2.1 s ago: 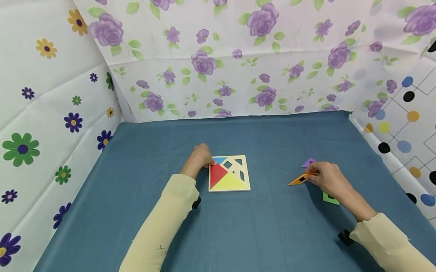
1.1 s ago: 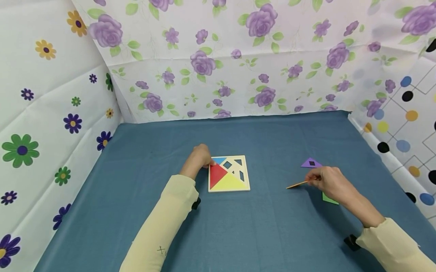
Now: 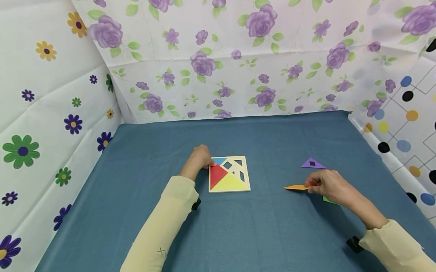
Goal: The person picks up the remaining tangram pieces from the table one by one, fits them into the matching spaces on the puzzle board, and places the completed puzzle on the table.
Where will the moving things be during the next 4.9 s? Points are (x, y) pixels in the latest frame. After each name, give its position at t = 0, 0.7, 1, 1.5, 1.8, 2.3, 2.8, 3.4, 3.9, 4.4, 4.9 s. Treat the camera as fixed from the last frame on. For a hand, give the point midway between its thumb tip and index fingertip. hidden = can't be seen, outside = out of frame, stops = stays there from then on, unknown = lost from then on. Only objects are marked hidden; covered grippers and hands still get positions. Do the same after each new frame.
orange parallelogram tangram piece: (296, 187) (296, 188) (295, 189) (294, 191) (292, 190) (290, 192) (289, 190) (289, 189) (286, 190) (283, 184) (274, 176)
right hand: (301, 188) (301, 186) (300, 187) (295, 186) (292, 186) (291, 190) (288, 187) (285, 184) (282, 184) (279, 178) (271, 168)

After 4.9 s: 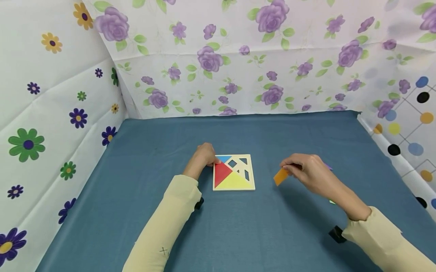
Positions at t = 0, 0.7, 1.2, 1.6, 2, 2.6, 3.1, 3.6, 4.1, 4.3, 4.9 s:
orange parallelogram tangram piece: (281, 176) (267, 167) (261, 165) (256, 165) (254, 167) (250, 171) stops
right hand: (277, 168) (263, 157) (256, 154) (251, 154) (248, 154) (244, 158) (243, 160) stops

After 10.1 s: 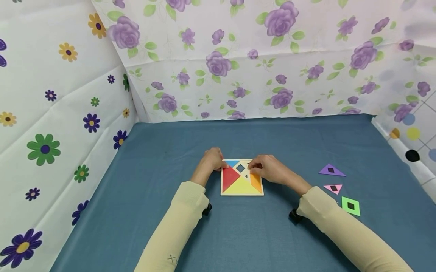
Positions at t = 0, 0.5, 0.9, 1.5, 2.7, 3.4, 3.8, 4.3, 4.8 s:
right hand: (246, 169) (247, 169) (250, 169) (260, 171) (298, 179) (321, 186) (330, 189) (342, 190) (343, 196)

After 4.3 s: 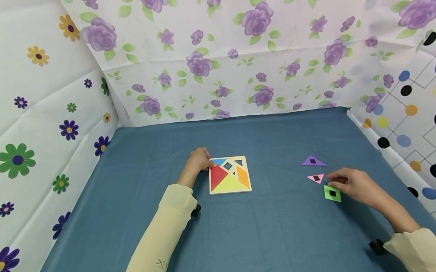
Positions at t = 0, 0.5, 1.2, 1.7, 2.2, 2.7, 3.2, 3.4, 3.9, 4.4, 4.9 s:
right hand: (322, 180) (324, 186) (325, 191) (325, 192) (324, 192) (324, 191) (325, 191) (325, 192) (326, 194) stops

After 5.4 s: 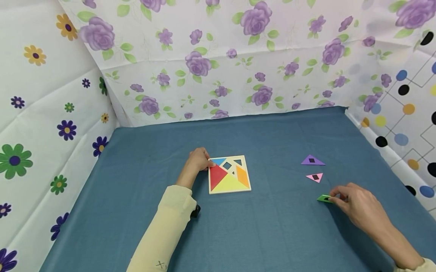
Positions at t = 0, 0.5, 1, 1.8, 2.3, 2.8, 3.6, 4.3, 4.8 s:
green square tangram piece: (326, 199) (325, 199) (325, 199) (324, 199) (323, 200) (323, 199) (323, 199) (323, 198) (318, 193)
right hand: (323, 199) (322, 198) (323, 197) (322, 197) (320, 198) (319, 199) (318, 198) (319, 196) (316, 188)

